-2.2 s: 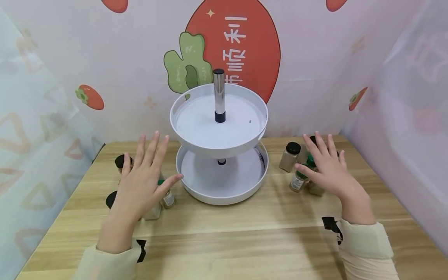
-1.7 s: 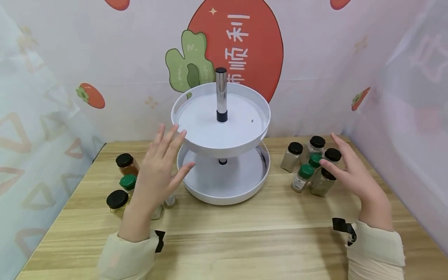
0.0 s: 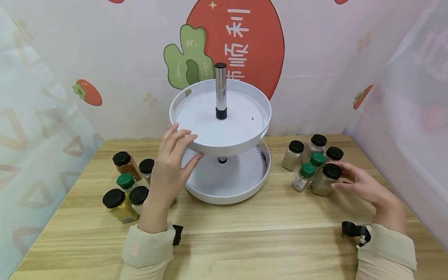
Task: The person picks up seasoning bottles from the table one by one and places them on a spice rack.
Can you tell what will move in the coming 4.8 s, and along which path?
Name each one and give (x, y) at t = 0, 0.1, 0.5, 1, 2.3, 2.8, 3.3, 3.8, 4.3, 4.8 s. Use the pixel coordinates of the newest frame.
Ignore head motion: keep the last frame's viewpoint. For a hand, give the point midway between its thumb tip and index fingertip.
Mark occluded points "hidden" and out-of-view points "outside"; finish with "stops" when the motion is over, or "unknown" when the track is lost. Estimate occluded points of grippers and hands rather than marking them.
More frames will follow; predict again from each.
black-lidded jar of greenish-brown seasoning: (326, 180) (326, 180) (328, 181) (327, 181) (339, 169) (329, 167) (318, 147) (314, 123) (301, 107) (294, 88)
right hand: (327, 176) (327, 176) (325, 177) (324, 177) (337, 169) (328, 167) (314, 144) (314, 120) (301, 103) (296, 86)

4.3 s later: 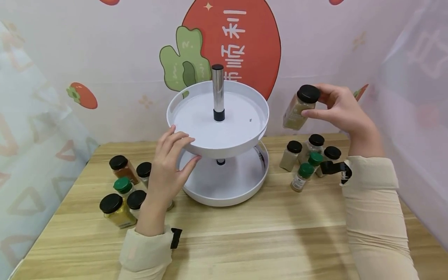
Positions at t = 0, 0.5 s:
black-lidded jar of greenish-brown seasoning: (301, 107) (293, 88)
right hand: (299, 103) (293, 86)

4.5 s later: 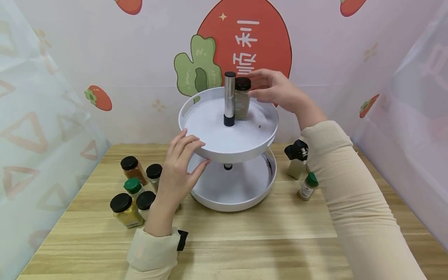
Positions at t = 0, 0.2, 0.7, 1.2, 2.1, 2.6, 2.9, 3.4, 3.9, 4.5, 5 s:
right hand: (245, 84) (254, 79) (279, 84) (296, 98) (320, 125) (337, 137) (343, 142) (344, 150) (340, 157) (335, 165) (334, 169)

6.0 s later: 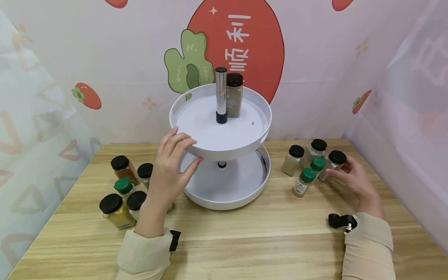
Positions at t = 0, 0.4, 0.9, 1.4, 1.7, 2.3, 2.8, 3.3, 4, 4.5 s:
black-lidded jar of pale powder: (333, 166) (334, 163) (338, 159) (342, 153) (342, 150) (340, 145) (325, 141) (315, 134) (304, 102) (282, 88)
right hand: (329, 165) (330, 162) (333, 155) (336, 150) (337, 147) (336, 142) (320, 139) (311, 130) (299, 99) (277, 83)

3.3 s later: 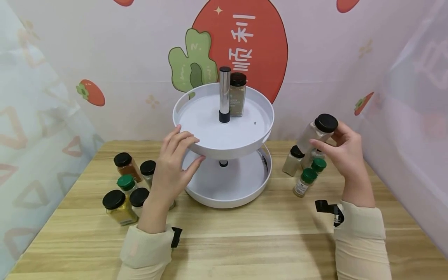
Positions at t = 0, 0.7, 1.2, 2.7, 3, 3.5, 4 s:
black-lidded jar of pale powder: (317, 135) (307, 103) (285, 89) (259, 104) stops
right hand: (313, 131) (302, 100) (280, 83) (256, 100) (256, 100) (261, 96) (296, 98)

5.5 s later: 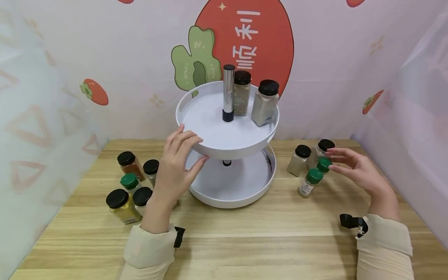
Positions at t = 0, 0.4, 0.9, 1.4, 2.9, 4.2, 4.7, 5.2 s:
small green-capped spice bottle: (322, 167) (322, 167) (322, 168) (322, 168) (327, 166) (330, 158) (328, 154) (319, 154)
right hand: (327, 159) (324, 164) (321, 167) (320, 169) (323, 164) (329, 156) (326, 152) (316, 153)

